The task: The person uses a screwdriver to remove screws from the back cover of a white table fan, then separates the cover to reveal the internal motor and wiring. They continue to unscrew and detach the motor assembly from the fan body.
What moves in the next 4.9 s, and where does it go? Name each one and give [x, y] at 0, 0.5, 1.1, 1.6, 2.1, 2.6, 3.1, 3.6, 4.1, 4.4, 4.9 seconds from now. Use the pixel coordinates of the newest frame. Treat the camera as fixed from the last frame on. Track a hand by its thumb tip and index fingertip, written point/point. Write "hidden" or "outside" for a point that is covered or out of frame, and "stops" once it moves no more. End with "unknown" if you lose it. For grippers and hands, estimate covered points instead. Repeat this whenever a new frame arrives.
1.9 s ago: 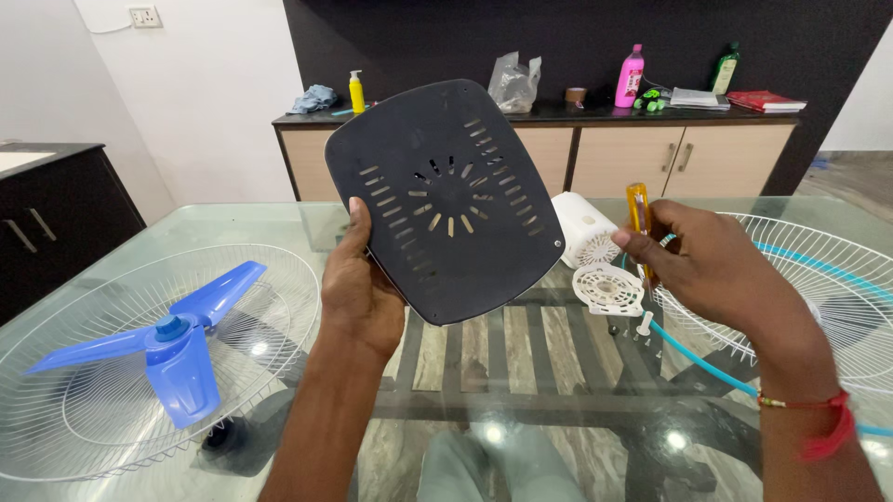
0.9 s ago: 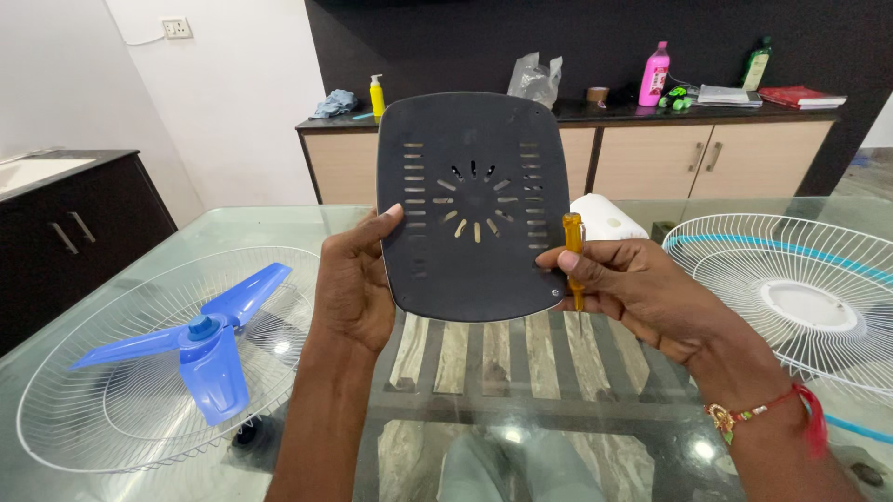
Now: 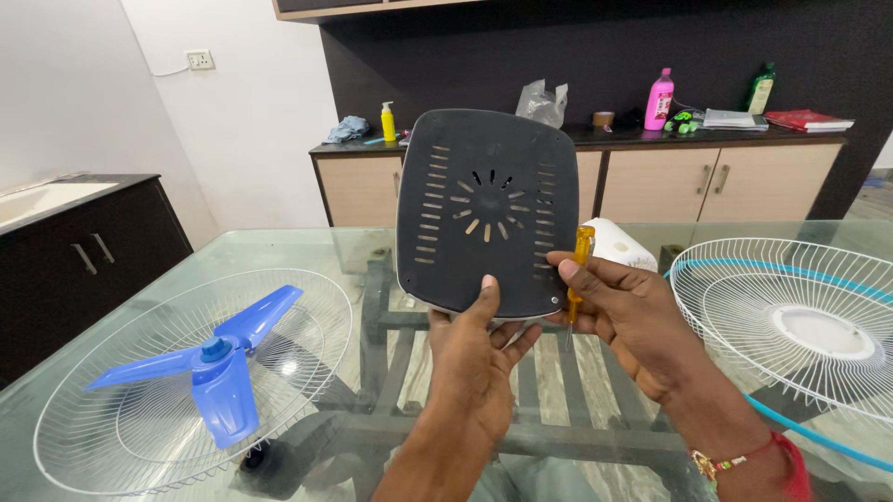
yellow-handled screwdriver: [579, 275] [606, 259] [605, 267] [602, 272] [595, 277] [573, 289] [571, 290] [590, 274] [584, 281] [564, 299] [581, 286]
small silver screw: [554, 300] [534, 295] [534, 297] [534, 301] [534, 301] [534, 300] [533, 300] [533, 302] stops
left hand: [490, 273]/[461, 275] [455, 261]/[440, 260] [474, 267]/[448, 258] [474, 266]/[450, 253] [472, 268]/[446, 260] [474, 268]/[446, 261] [471, 268]/[441, 265] [473, 265]/[447, 261] [473, 268]/[443, 269] [475, 268]/[448, 260] [477, 270]/[450, 269]
right hand: [573, 264]/[549, 266] [583, 278]/[588, 248] [588, 273]/[587, 249] [586, 278]/[585, 259] [565, 290]/[600, 240] [548, 308]/[587, 254] [564, 295]/[571, 257] [584, 281]/[613, 239] [575, 291]/[590, 247] [563, 303]/[560, 268] [562, 294]/[588, 250]

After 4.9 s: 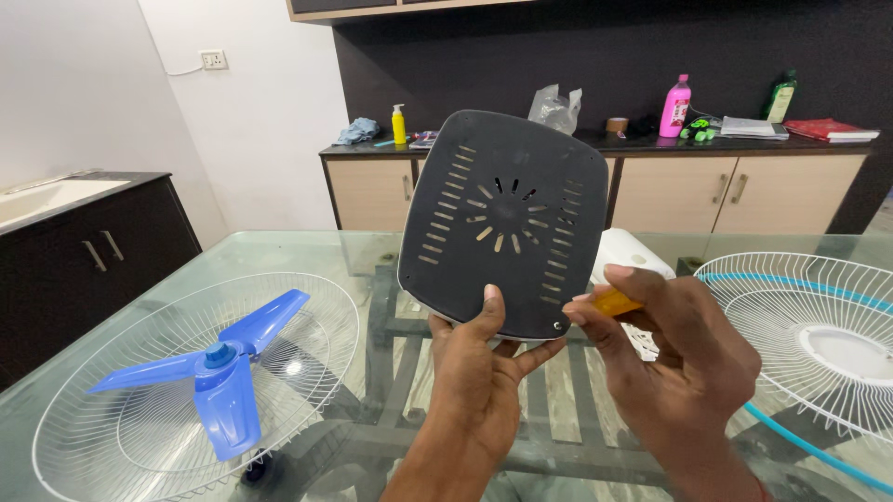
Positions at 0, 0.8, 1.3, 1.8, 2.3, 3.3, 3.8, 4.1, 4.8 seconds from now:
right hand: [584, 310]/[615, 265] [588, 312]/[624, 260] [603, 300]/[634, 241] [587, 313]/[628, 261] [588, 311]/[623, 248] [587, 323]/[625, 264] [606, 307]/[643, 248] [598, 320]/[641, 268] [620, 321]/[663, 283]

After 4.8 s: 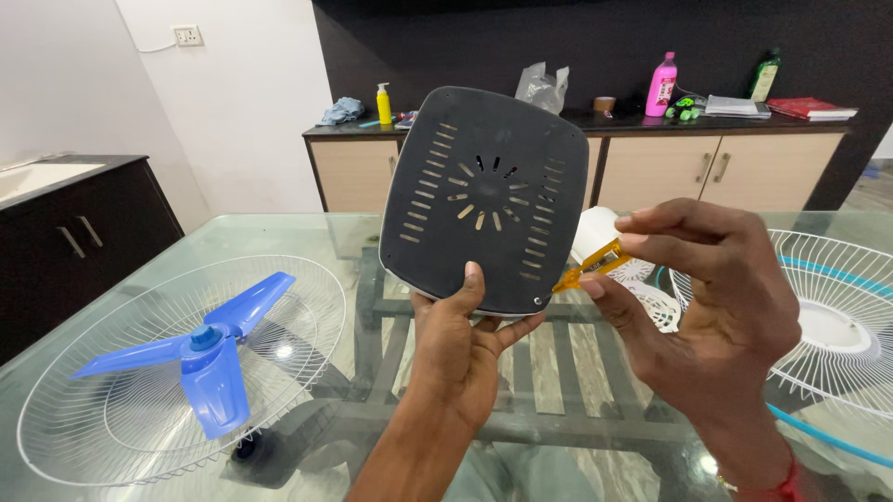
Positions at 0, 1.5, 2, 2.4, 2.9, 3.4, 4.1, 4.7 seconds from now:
right hand: [596, 287]/[636, 248] [597, 272]/[627, 232] [594, 277]/[629, 236] [594, 273]/[630, 234] [584, 273]/[636, 234] [564, 287]/[613, 221] [548, 284]/[599, 204] [551, 292]/[595, 213]

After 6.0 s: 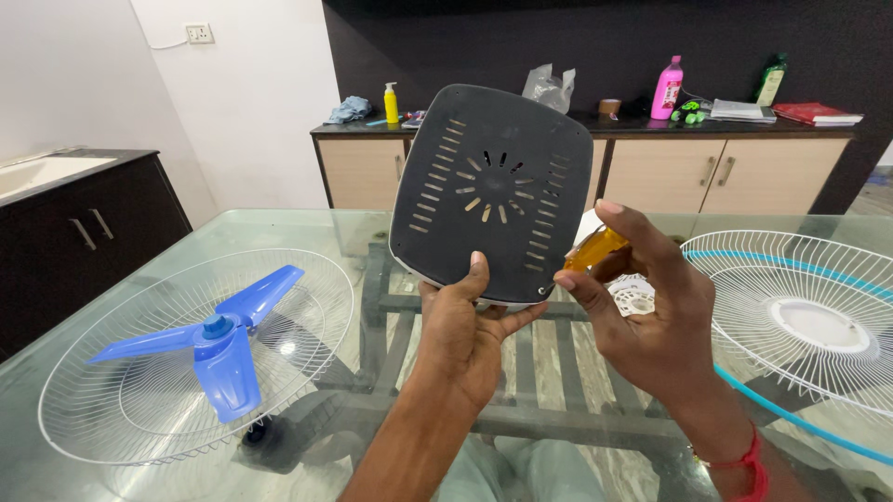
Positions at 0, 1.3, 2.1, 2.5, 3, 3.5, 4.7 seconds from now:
yellow-handled screwdriver: [587, 254] [584, 251] [584, 250] [585, 250] [584, 254] [578, 256] [615, 239]
right hand: [558, 281]/[605, 204] [560, 278]/[611, 199] [570, 273]/[613, 197] [559, 276]/[616, 195] [556, 281]/[603, 202] [543, 293]/[597, 206] [591, 263]/[663, 179]

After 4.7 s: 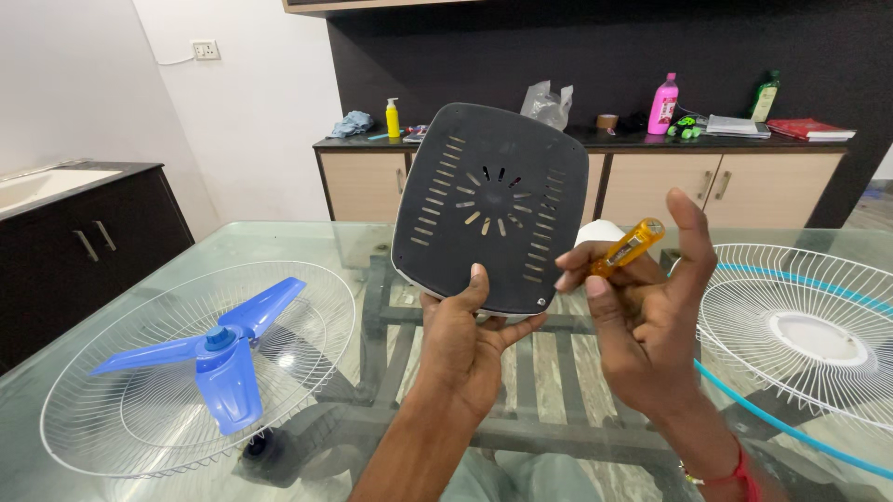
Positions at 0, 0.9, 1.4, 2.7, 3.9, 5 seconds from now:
yellow-handled screwdriver: [614, 257] [581, 326] [719, 264] [698, 329] [679, 348] [711, 429]
right hand: [590, 279]/[659, 200] [542, 305]/[546, 290] [640, 262]/[642, 243] [698, 357]/[708, 350] [672, 371]/[698, 371] [703, 432]/[715, 412]

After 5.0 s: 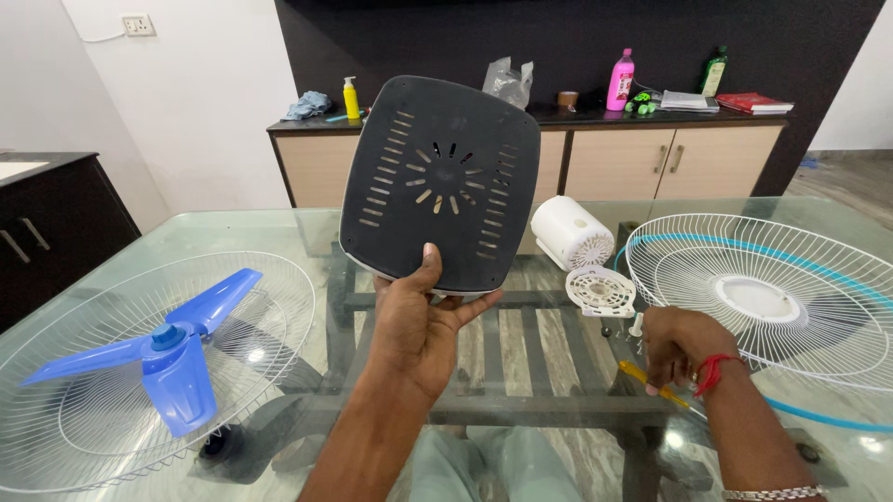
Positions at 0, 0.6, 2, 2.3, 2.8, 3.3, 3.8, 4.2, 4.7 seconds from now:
table fan body with black vented base cover: [441, 184] [441, 183] [430, 265] [431, 276] [437, 296] [447, 309] [446, 316] stops
yellow-handled screwdriver: [661, 389] [639, 384] [639, 384] [639, 384] [639, 384] [639, 384] [639, 384] [639, 384] [620, 369]
left hand: [436, 242]/[407, 238] [433, 240]/[407, 231] [386, 334]/[382, 288] [387, 340]/[388, 299] [387, 350]/[383, 319] [393, 354]/[389, 325] [391, 351]/[386, 319] [387, 312]/[371, 270] [395, 293]/[380, 252]
right hand: [656, 392]/[667, 372] [566, 249]/[566, 232] [514, 302]/[510, 265] [504, 312]/[501, 277] [508, 331]/[500, 295] [510, 348]/[500, 289] [525, 348]/[511, 303] [638, 347]/[634, 335] [600, 349]/[600, 336]

